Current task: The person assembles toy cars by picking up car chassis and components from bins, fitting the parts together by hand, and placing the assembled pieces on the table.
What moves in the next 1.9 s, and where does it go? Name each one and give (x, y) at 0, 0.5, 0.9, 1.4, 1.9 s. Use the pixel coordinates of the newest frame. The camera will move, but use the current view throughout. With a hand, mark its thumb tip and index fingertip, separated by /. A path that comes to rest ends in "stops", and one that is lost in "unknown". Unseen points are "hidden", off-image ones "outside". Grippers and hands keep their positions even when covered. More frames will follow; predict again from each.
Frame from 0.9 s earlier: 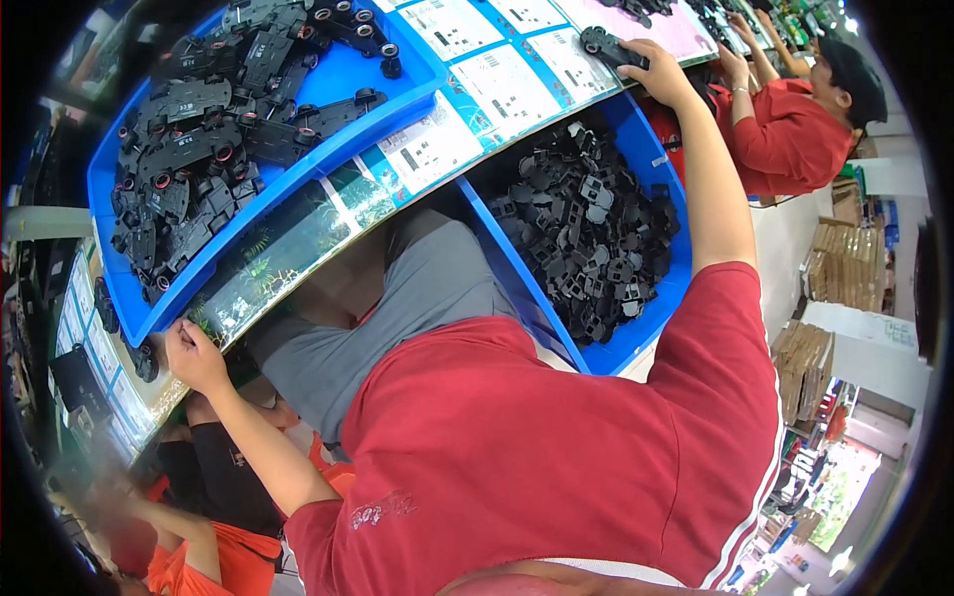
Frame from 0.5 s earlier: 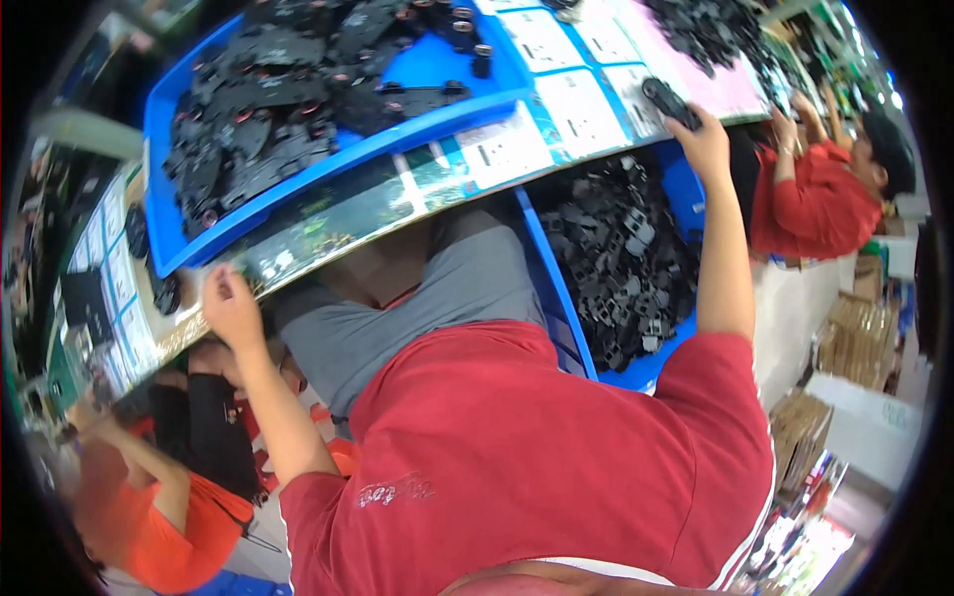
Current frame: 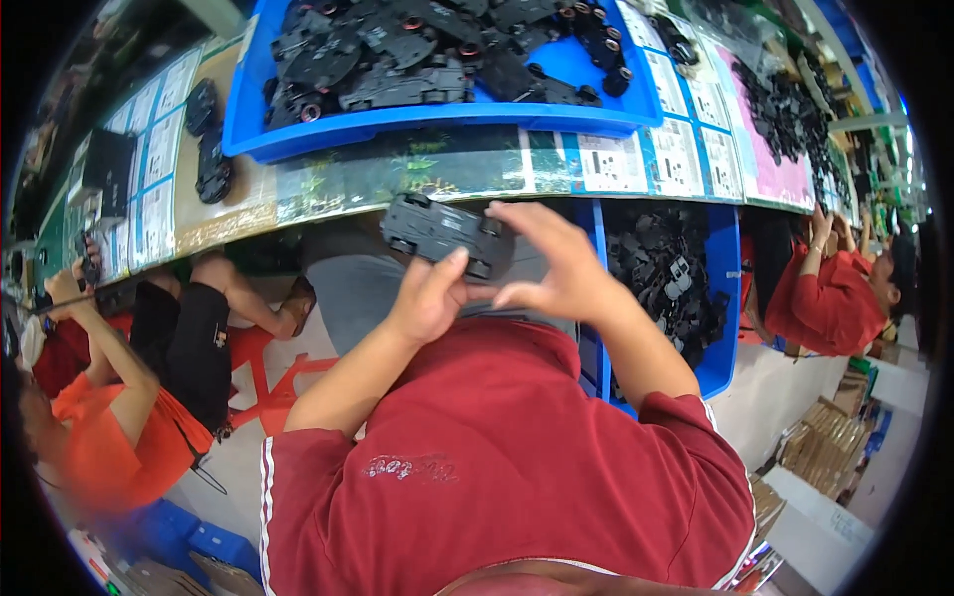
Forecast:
black toy car chassis: (440, 235) (172, 218) (191, 177) (184, 169) hidden
left hand: (458, 250)/(474, 224) (179, 216)/(179, 209) (175, 166)/(169, 176) (348, 30)/(298, 21) (362, 17)/(321, 15)
right hand: (499, 283)/(507, 207) (561, 148)/(564, 146) (560, 147)/(561, 145) (580, 152)/(585, 143) (633, 107)/(648, 88)

